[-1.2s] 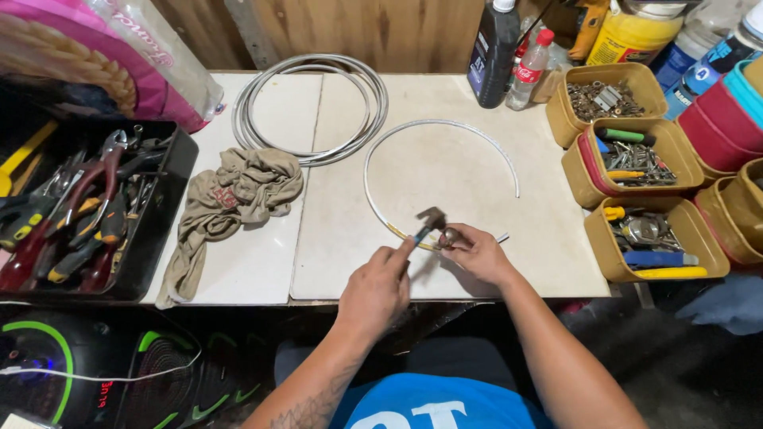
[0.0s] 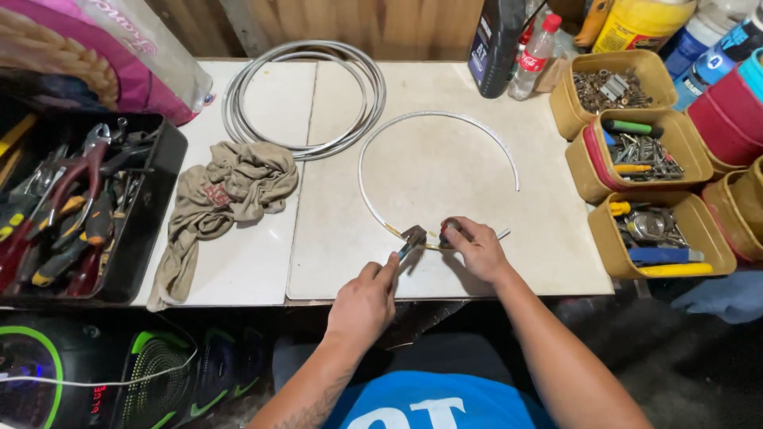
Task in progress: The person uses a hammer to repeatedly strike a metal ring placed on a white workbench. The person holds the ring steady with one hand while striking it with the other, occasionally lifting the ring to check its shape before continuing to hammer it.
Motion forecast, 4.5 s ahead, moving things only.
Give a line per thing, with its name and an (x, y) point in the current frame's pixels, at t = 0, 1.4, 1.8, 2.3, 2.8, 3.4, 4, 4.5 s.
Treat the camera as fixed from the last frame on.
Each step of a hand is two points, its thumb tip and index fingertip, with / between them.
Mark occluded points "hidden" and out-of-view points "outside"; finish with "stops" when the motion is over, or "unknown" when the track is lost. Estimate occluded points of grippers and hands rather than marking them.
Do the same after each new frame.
claw hammer with blue and black handle: (398, 257) (397, 259) (396, 258) (383, 252) (286, 247) stops
open metal ring with gold section: (439, 180) (439, 180) (434, 178) (437, 180) (442, 165) (453, 170) (452, 171) (460, 170)
red-handled chisel tool: (449, 231) (460, 233) (447, 228) (469, 239) (496, 221) (514, 229) (504, 234) (521, 233)
left hand: (388, 284)/(396, 257) (388, 284)/(396, 257) (386, 283)/(394, 255) (377, 271)/(382, 249) (363, 240)/(359, 224) (441, 258)/(436, 224) (391, 283)/(390, 256) (445, 309)/(442, 263)
right hand: (445, 229)/(441, 224) (468, 234)/(462, 221) (442, 240)/(444, 214) (460, 245)/(464, 239) (481, 226)/(482, 218) (494, 233)/(496, 224) (486, 239)/(490, 230) (496, 236)/(501, 226)

